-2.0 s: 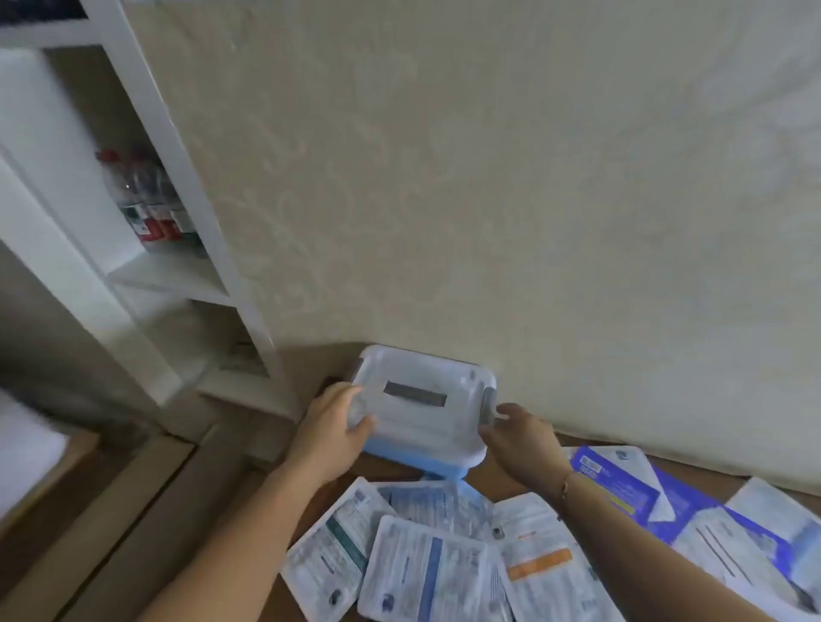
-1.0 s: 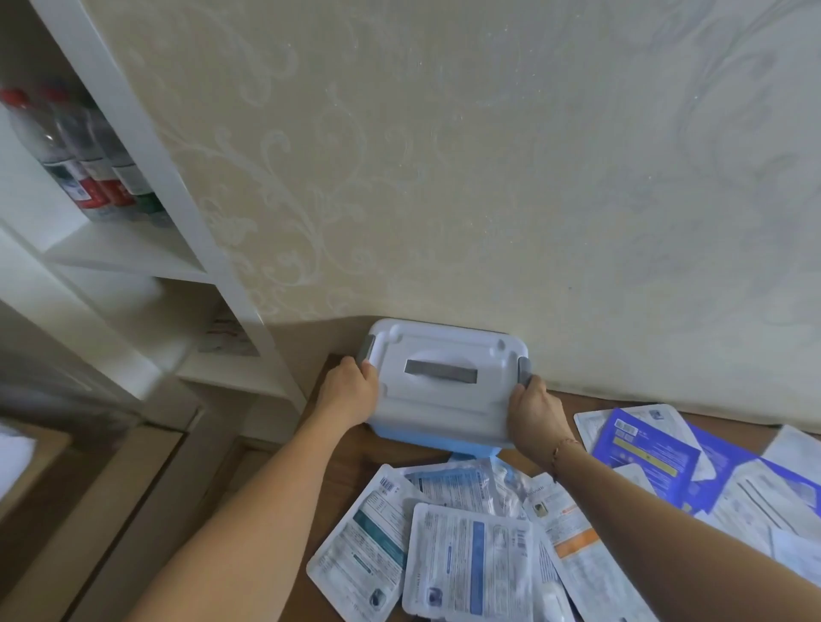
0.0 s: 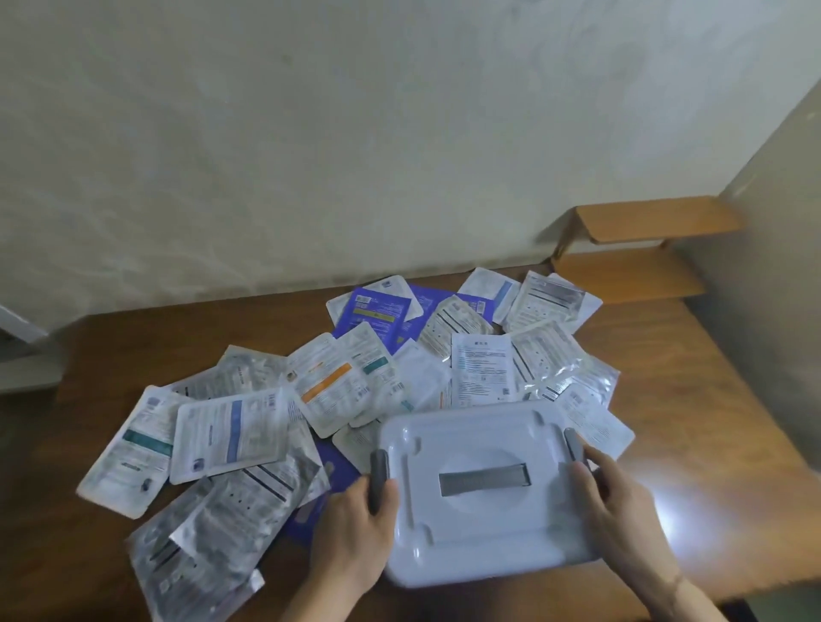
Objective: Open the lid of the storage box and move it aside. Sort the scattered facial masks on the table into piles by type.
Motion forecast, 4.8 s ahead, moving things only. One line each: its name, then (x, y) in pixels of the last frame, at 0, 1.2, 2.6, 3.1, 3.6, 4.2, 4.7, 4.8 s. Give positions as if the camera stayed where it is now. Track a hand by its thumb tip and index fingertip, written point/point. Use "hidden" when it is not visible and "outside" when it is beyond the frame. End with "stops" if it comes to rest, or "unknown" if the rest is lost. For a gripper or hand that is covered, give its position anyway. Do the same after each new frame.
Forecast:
white box lid with gray handle: (485, 490) (487, 499) (685, 379) (674, 361) stops
blue plastic storage box: hidden hidden (526, 435) (489, 495) (565, 500) (798, 493) (719, 468) (719, 468)
left hand: (388, 472)/(381, 512) (423, 512)/(385, 480) (662, 328)/(644, 302) (413, 393)/(403, 370) (470, 477)/(454, 446) (719, 492)/(687, 457) (477, 409)/(468, 394) (396, 425)/(384, 405)
right hand: (574, 467)/(564, 452) (596, 488)/(589, 483) (714, 434)/(759, 428) (583, 446)/(596, 435) (662, 479)/(664, 496) outside (607, 387)/(605, 374) (473, 414)/(477, 393)

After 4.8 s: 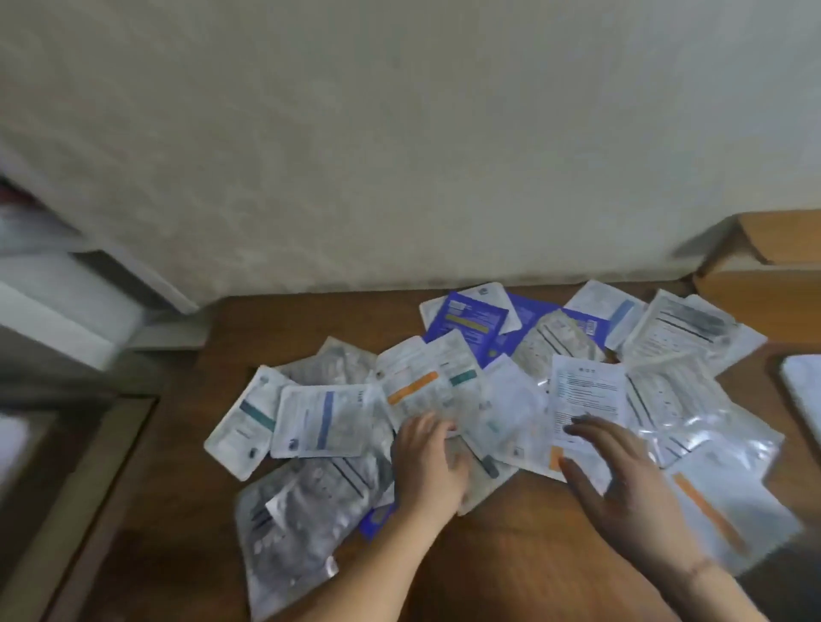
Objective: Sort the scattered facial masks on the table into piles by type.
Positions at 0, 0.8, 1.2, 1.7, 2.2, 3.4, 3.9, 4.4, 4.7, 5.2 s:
plain white mask packet with teal label: (588, 400) (588, 400) (588, 400) (588, 400) (563, 438) (344, 534) (337, 528) (342, 512) (334, 512) (334, 512)
plain white mask packet with teal label: (504, 401) (504, 401) (504, 401) (504, 401) (504, 401) (504, 401) (504, 401) (504, 401) (478, 378) (480, 385)
mask packet with orange stripe: (552, 457) hidden hidden (521, 472) hidden (546, 484) stops
mask packet with green stripe: (481, 471) (481, 471) (481, 471) (465, 440) (441, 425) stops
purple mask packet: (377, 519) (355, 448) (366, 423) (366, 423) (366, 423) (366, 423) (364, 427) (361, 388) stops
silver foil mask packet: (323, 498) (292, 418) (307, 395) stops
silver foil mask packet: (280, 545) (246, 431) (262, 451) stops
left hand: (468, 449)/(458, 425) (308, 443)/(275, 392) (414, 474)/(417, 417) (473, 458)/(467, 395) (545, 510)/(536, 478) (316, 533)/(312, 503) (356, 576)/(350, 512) (362, 561)/(359, 502) (391, 504)/(393, 472) (438, 405)/(438, 403)
right hand: (557, 459)/(565, 435) (309, 424)/(310, 379) (467, 463)/(490, 424) (518, 536)/(515, 489) (563, 464)/(616, 435) (363, 503)/(366, 459) (349, 461)/(349, 432) (344, 416)/(342, 385) (448, 395)/(444, 388) (501, 358)/(507, 360)

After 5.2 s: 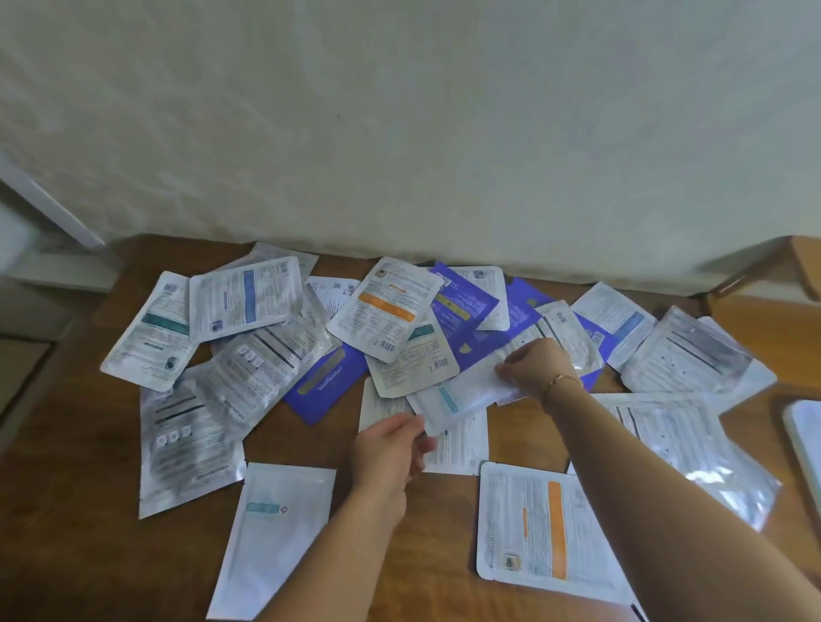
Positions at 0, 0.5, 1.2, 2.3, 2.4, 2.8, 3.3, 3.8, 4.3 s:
plain white mask packet with teal label: (468, 390) (519, 447) (409, 484) (297, 531) (301, 527) (305, 513) (312, 494) (301, 481) (301, 481)
silver foil mask packet: (562, 333) (562, 333) (562, 333) (562, 333) (562, 333) (562, 333) (562, 333) (562, 333) (501, 428)
silver foil mask packet: (667, 433) (667, 433) (667, 433) (667, 433) (667, 433) (667, 433) (667, 433) (667, 433) (631, 459)
left hand: (423, 418)/(423, 415) (458, 414)/(463, 408) (384, 519)/(387, 462) outside/(252, 563) outside/(255, 559) (271, 610)/(266, 539) (294, 587)/(282, 513) (440, 420)/(436, 379) (525, 392)/(524, 343)
right hand: (499, 363)/(505, 366) (547, 499)/(548, 504) (443, 484)/(443, 484) (277, 516)/(301, 462) (279, 512)/(307, 459) (294, 493)/(316, 437) (306, 460)/(323, 413) (499, 426)/(509, 400) (628, 403)/(630, 381)

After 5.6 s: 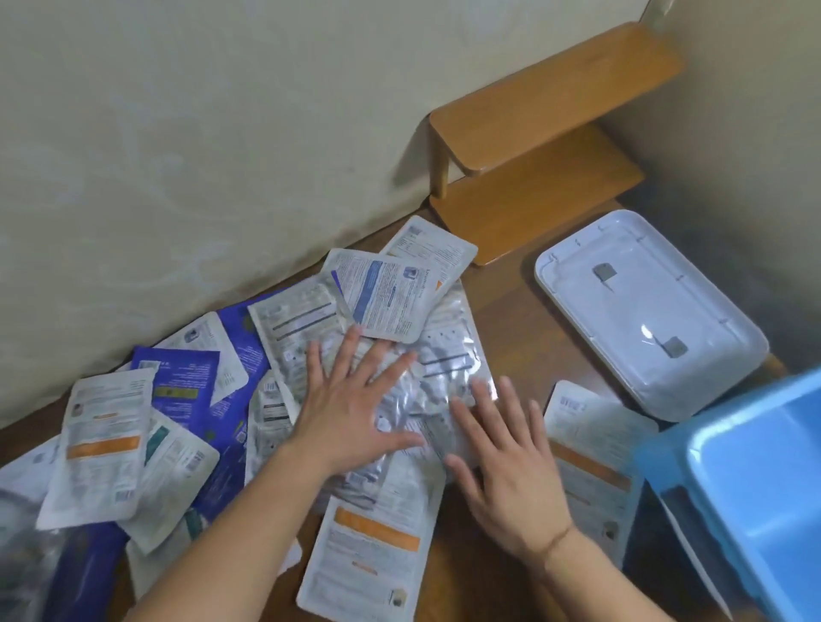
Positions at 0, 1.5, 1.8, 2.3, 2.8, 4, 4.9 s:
left hand: (425, 432)/(410, 342) outside outside outside outside outside outside
right hand: (448, 450)/(457, 394) outside outside outside outside outside/(119, 609) outside

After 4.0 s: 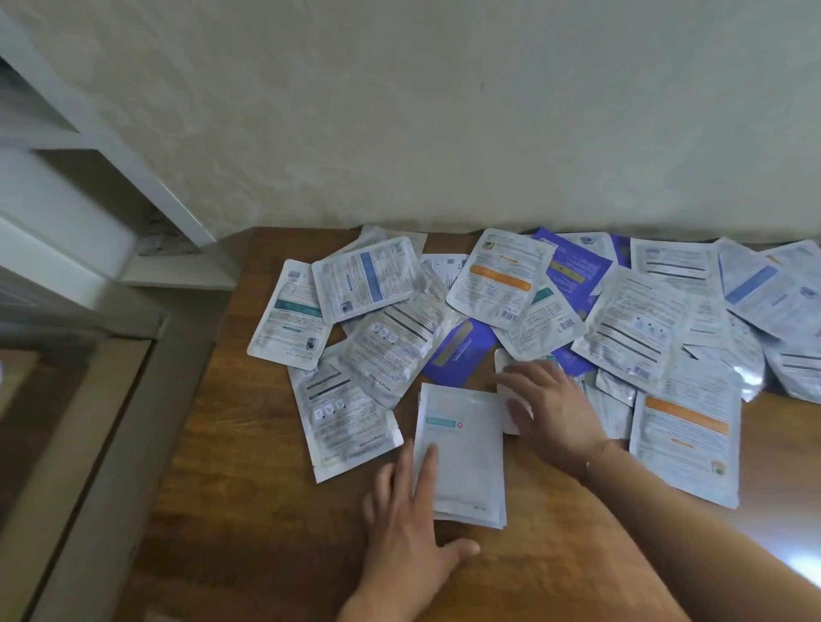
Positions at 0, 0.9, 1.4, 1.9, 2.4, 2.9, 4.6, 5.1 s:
plain white mask packet with teal label: (462, 454) (465, 459) (473, 429) (473, 429) (473, 429) (473, 429) (473, 429) hidden
plain white mask packet with teal label: (444, 269) (444, 269) (444, 269) (444, 269) (444, 269) (442, 297) (425, 496) (470, 472)
mask packet with orange stripe: (500, 278) (500, 278) (500, 278) (500, 278) (500, 278) (532, 271) (552, 295) (552, 295)
mask packet with green stripe: (293, 314) (293, 314) (293, 314) (279, 315) (223, 337) (232, 339) stops
purple mask packet: (458, 351) (458, 351) (458, 351) (458, 351) (455, 360) (443, 364) stops
silver foil mask packet: (394, 345) (394, 345) (392, 351) (336, 419) (327, 399) stops
silver foil mask packet: (343, 417) (343, 417) (325, 399) hidden hidden hidden (279, 396) (279, 396)
left hand: (485, 532)/(432, 435) (481, 553)/(442, 468) (382, 395)/(359, 366) (363, 356)/(346, 311) (336, 351)/(307, 313) (360, 378)/(332, 318) (452, 469)/(438, 431) (437, 497)/(420, 454)
right hand: (511, 409)/(499, 383) (477, 422)/(475, 395) (409, 356)/(411, 316) (370, 383)/(371, 381) (365, 374)/(372, 332) (456, 313)/(460, 284) (495, 499)/(457, 473) (498, 444)/(506, 406)

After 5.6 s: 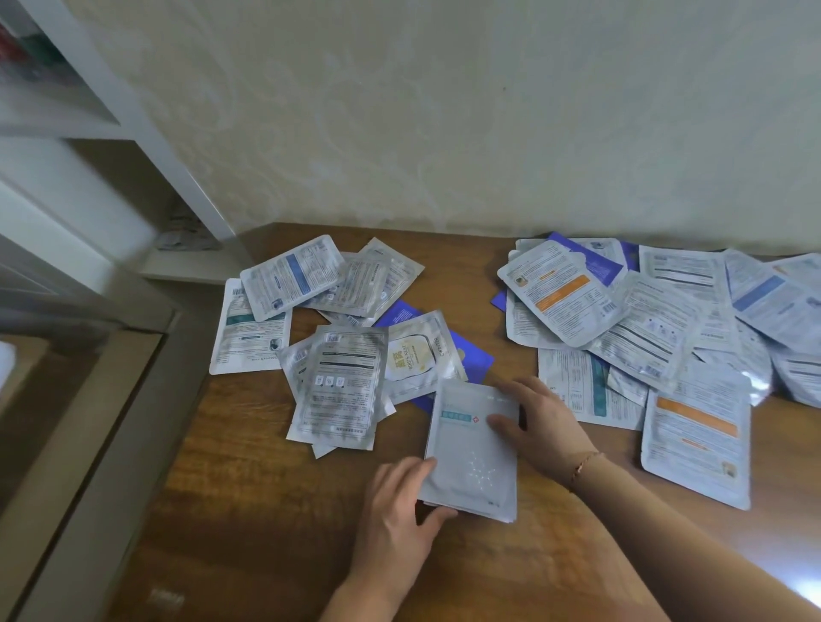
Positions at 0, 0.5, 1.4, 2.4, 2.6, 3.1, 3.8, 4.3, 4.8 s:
plain white mask packet with teal label: (472, 449) (501, 477) (529, 435) hidden hidden hidden hidden hidden hidden
plain white mask packet with printed back: hidden hidden hidden hidden hidden hidden hidden (786, 355) (769, 359)
mask packet with orange stripe: (562, 292) (562, 292) (544, 269) (450, 278) stops
mask packet with orange stripe: (697, 423) (697, 423) outside hidden hidden hidden hidden outside outside
silver foil mask packet: (648, 330) (648, 330) (648, 330) outside outside outside stops
purple mask packet: (590, 259) (590, 259) (586, 253) (485, 243) stops
purple mask packet: hidden hidden hidden (693, 287) (693, 287) (637, 297) (625, 280) hidden hidden
mask packet with blue stripe: hidden hidden (617, 256) (569, 256) (557, 249) (550, 259) stops
left hand: (457, 516)/(437, 463) (481, 545)/(461, 497) (629, 361)/(618, 291) (646, 343)/(624, 269) (620, 338)/(585, 264) (704, 320)/(692, 274) (684, 311)/(715, 273) (716, 358)/(726, 297) (707, 391)/(712, 344)
right hand: (493, 414)/(490, 381) (513, 437)/(517, 405) (772, 450)/(774, 436) (781, 367)/(805, 351) (803, 368)/outside (674, 386)/(672, 349) (791, 386)/(805, 373) (759, 426)/(758, 404) (790, 428)/(768, 394)

